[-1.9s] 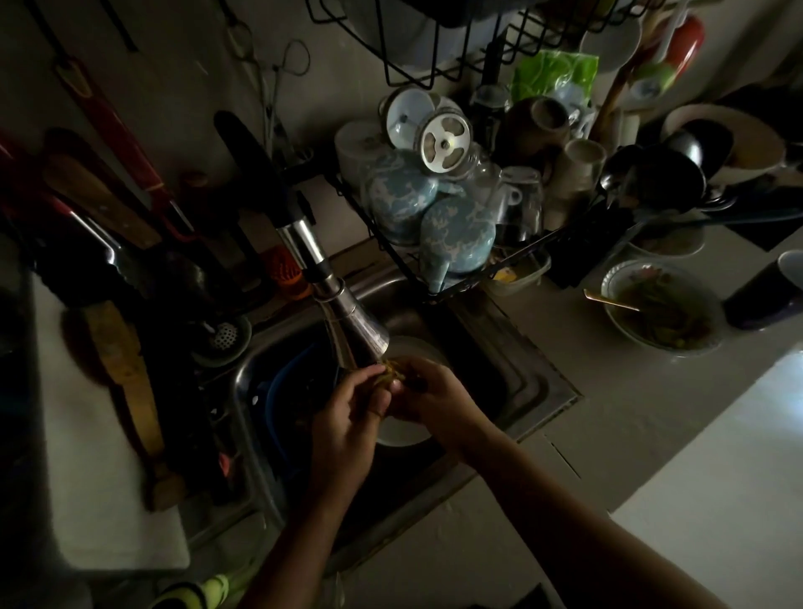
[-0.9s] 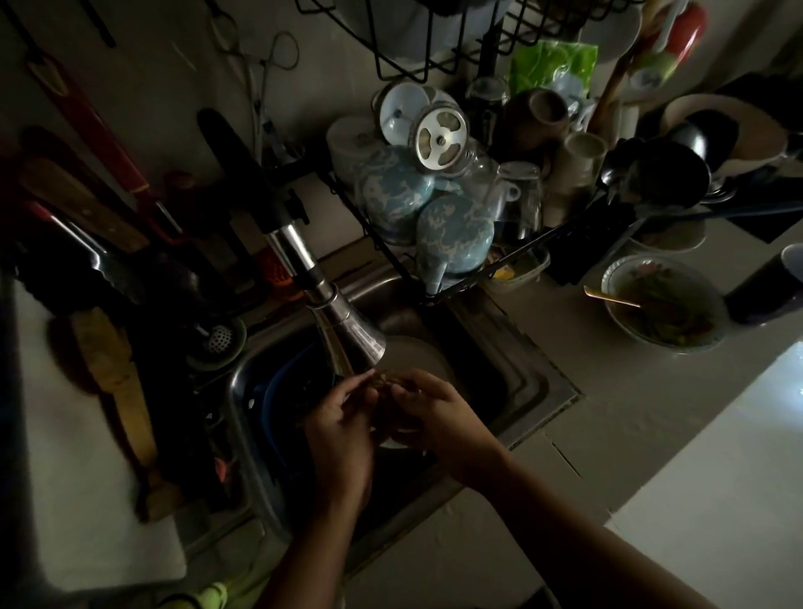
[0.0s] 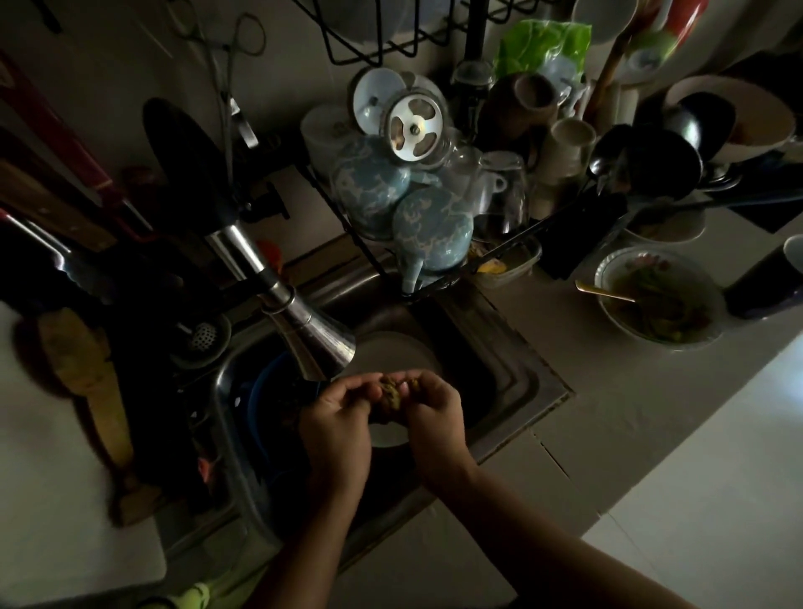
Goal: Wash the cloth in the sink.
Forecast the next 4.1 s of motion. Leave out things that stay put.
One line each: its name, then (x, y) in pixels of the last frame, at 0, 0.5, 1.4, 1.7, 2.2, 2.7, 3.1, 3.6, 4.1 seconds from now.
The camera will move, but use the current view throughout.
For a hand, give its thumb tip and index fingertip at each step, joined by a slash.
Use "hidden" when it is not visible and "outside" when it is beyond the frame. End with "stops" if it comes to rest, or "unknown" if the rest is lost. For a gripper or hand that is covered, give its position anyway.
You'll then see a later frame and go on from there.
ragged yellow cloth: (389, 397) (385, 387) (413, 414) (395, 399) (375, 402) (393, 384) (391, 393) (393, 386) (380, 386)
left hand: (366, 396)/(379, 376) (373, 396)/(376, 363) (393, 414)/(409, 400) (385, 411)/(383, 383) (389, 403)/(386, 382) (381, 402)/(384, 381) (373, 407)/(380, 371) (372, 402)/(389, 376) (363, 414)/(376, 370)
right hand: (400, 393)/(388, 387) (399, 384)/(390, 376) (403, 369)/(395, 385) (405, 396)/(383, 393) (380, 378)/(366, 392) (390, 382)/(386, 375) (391, 384)/(388, 382) (403, 363)/(382, 378) (393, 380)/(387, 381)

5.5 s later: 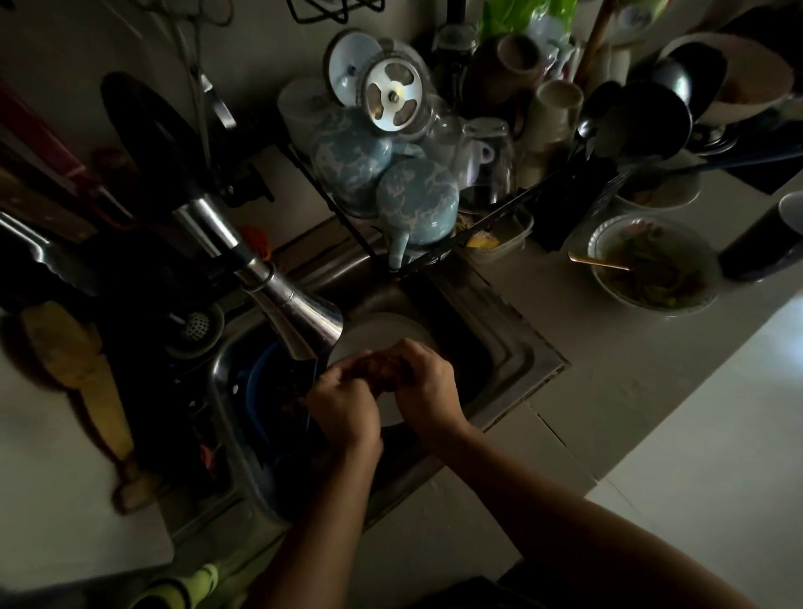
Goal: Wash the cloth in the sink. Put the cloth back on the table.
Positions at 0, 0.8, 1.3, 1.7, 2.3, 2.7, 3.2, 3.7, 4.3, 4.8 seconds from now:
ragged yellow cloth: (379, 369) (382, 374) (396, 379) (391, 376) (384, 374) (387, 371) (395, 380) (375, 366) (373, 370) (527, 359)
left hand: (358, 390)/(365, 352) (369, 373)/(374, 350) (378, 385)/(380, 358) (372, 390)/(375, 358) (368, 387)/(371, 357) (379, 377)/(377, 357) (383, 386)/(387, 366) (365, 373)/(364, 355) (366, 376)/(365, 361) (503, 346)/(511, 334)
right hand: (387, 374)/(381, 365) (381, 356)/(376, 362) (400, 371)/(392, 370) (391, 366)/(385, 364) (395, 382)/(384, 363) (399, 363)/(383, 361) (411, 378)/(395, 374) (383, 366)/(372, 361) (375, 368)/(368, 360) (538, 341)/(528, 315)

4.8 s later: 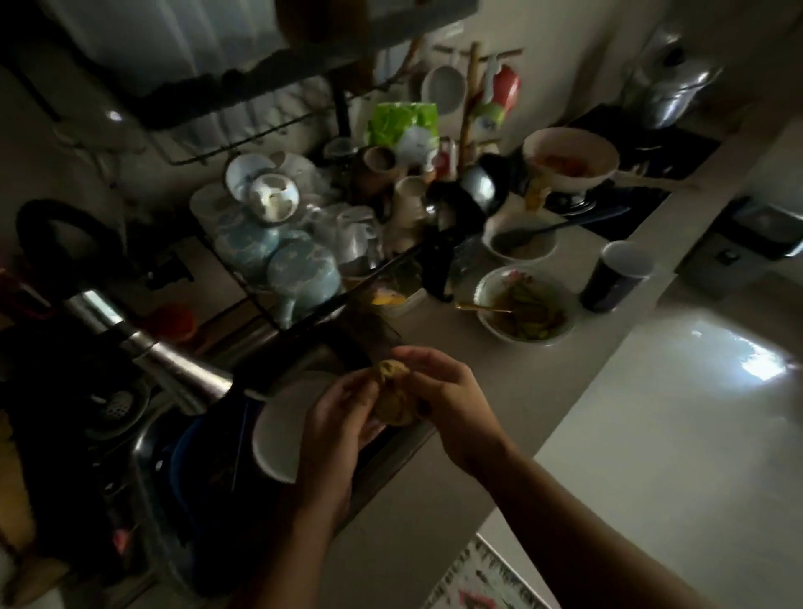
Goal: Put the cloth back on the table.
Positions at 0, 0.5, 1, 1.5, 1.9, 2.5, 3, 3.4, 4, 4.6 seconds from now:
ragged yellow cloth: (393, 393) outside outside outside hidden hidden hidden hidden hidden hidden
left hand: (373, 384)/(381, 373) outside outside outside unknown
right hand: (396, 376)/(389, 357) outside outside outside unknown

